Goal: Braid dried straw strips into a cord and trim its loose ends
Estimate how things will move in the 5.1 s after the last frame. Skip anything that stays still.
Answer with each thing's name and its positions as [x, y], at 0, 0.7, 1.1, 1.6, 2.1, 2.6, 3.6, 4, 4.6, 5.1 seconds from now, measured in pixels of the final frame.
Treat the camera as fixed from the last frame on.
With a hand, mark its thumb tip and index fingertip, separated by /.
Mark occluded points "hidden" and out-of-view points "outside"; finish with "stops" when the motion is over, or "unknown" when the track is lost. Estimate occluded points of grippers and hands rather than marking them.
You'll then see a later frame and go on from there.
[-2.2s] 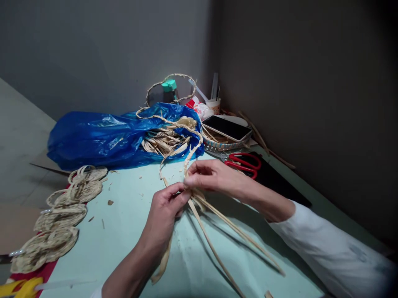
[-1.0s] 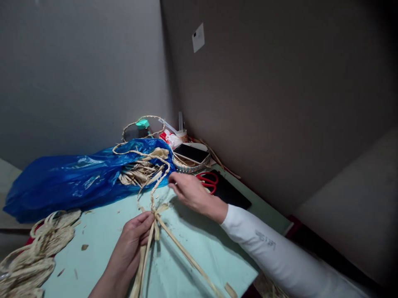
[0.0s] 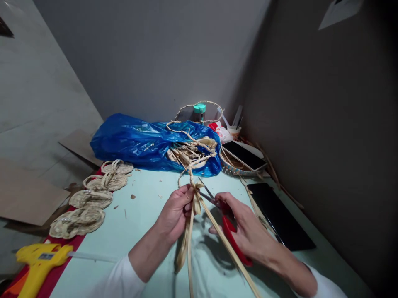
braided straw cord: [192, 177] [196, 181] [194, 181] [202, 188] [210, 191] [209, 190] [212, 192] [213, 189] [210, 186] [209, 184]
red-handled scissors: [224, 215] [225, 226] [236, 194] [248, 194] stops
left hand: [199, 188]/[197, 191] [209, 194]/[206, 200] [201, 192]/[196, 201] [207, 199]/[199, 209] [207, 203]/[210, 209] [209, 203]/[209, 209] [213, 203]/[214, 210] [213, 201]/[213, 204] [206, 198]/[202, 194] [206, 198]/[203, 191]
right hand: [214, 226]/[216, 208] [214, 222]/[220, 227] [235, 199]/[237, 198] [218, 208]/[217, 216] [209, 218]/[209, 224] [211, 229]/[203, 221] [208, 182]/[216, 190] [213, 180]/[215, 190] [209, 202]/[213, 213] [207, 199]/[208, 201]

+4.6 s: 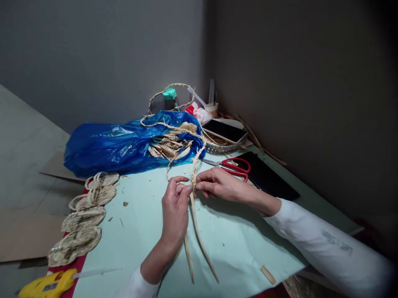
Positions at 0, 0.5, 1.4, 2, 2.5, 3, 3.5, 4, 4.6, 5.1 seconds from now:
braided straw cord: [194, 172] [192, 170] [191, 169] [191, 169] [194, 162] [185, 169] [199, 176] [185, 171] [176, 168] [169, 172]
left hand: [192, 185]/[189, 182] [192, 185]/[188, 179] [189, 185]/[188, 190] [190, 189]/[195, 192] [202, 193]/[207, 185] [195, 181]/[196, 186] [204, 190]/[207, 197] [193, 182]/[195, 189] [188, 179]/[187, 186] [184, 179]/[182, 189]
right hand: [196, 187]/[203, 197] [193, 185]/[196, 187] [194, 184]/[201, 190] [195, 182]/[200, 189] [196, 173]/[200, 175] [197, 178]/[191, 176] [195, 172]/[204, 181] [191, 183]/[201, 190] [186, 190]/[197, 202] [188, 202]/[202, 200]

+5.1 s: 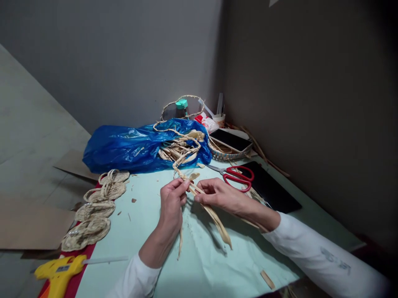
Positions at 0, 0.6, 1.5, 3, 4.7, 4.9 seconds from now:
braided straw cord: [179, 172] [178, 169] [168, 165] [189, 171] [183, 169] [184, 168]
red-handled scissors: [231, 175] [225, 174] [203, 189] [234, 173] stops
left hand: [192, 180]/[189, 189] [189, 178]/[185, 187] [181, 175]/[178, 180] [195, 182]/[198, 188] [185, 181]/[188, 186] [187, 182]/[191, 183]
right hand: [194, 200]/[207, 200] [231, 175]/[233, 173] [202, 202]/[198, 184] [207, 185]/[209, 190] [177, 145]/[175, 150] [182, 147]/[180, 152]

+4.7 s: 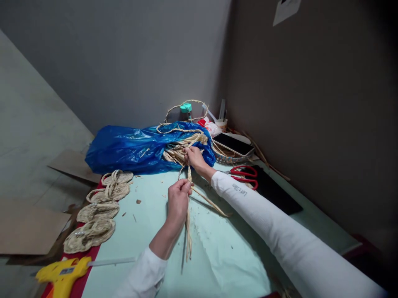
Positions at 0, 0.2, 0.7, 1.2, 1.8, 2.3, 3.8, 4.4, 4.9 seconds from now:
braided straw cord: [189, 171] [190, 169] [199, 171] [200, 171] [206, 165] [194, 172] [199, 177] [196, 179] [215, 179]
left hand: [192, 182]/[194, 187] [194, 183]/[198, 185] [203, 186]/[196, 180] [202, 188]/[202, 188] [211, 199]/[214, 193] [208, 180]/[210, 184] [203, 191]/[207, 195] [202, 189]/[203, 196] [215, 192]/[217, 198]
right hand: [183, 147]/[180, 152] [187, 149]/[186, 154] [202, 185]/[205, 196] [204, 186]/[214, 197] [209, 178]/[205, 185] [204, 189]/[204, 197] [211, 200]/[209, 198] [202, 197]/[207, 203] [210, 170]/[215, 180]

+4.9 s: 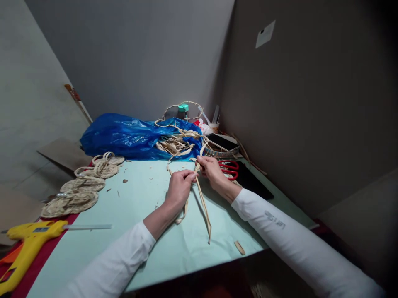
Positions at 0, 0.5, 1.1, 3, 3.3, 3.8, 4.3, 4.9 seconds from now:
braided straw cord: [198, 163] [188, 157] [189, 154] [191, 155] [203, 161] [190, 153] stops
left hand: [196, 174]/[198, 180] [186, 169]/[191, 169] [186, 171]/[189, 175] unknown
right hand: [195, 154]/[199, 165] [183, 170]/[184, 173] [189, 166]/[189, 173] [192, 158]/[195, 169] [199, 153]/[204, 164] [192, 161]/[191, 167] [188, 167]/[194, 176] [190, 166]/[193, 174]

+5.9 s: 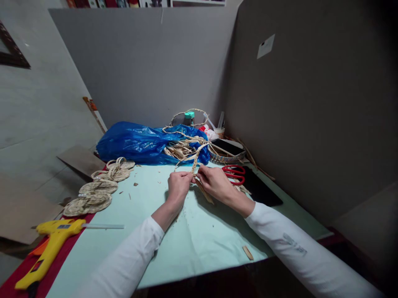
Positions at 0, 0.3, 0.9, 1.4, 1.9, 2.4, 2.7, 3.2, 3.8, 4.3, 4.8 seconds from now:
braided straw cord: [195, 162] [191, 163] [206, 166] [206, 166] [201, 159] [202, 158] [203, 157] [200, 162] [194, 162] [211, 166] [198, 159]
left hand: [194, 176]/[196, 181] [193, 176]/[192, 180] [210, 180]/[210, 187] [206, 177]/[207, 183] [197, 177]/[197, 174] [200, 190]/[205, 182] [199, 168]/[201, 172] [198, 177]/[197, 186] [195, 178]/[198, 180] [212, 181]/[214, 187] [199, 174]/[201, 174]
right hand: [200, 175]/[201, 180] [195, 188]/[189, 183] [204, 159]/[207, 169] [203, 159]/[204, 170] [198, 172]/[205, 181] [199, 171]/[198, 177] [200, 167]/[204, 175] [201, 175]/[201, 175] [194, 196]/[191, 195] [206, 156]/[211, 167] [194, 174]/[198, 179]

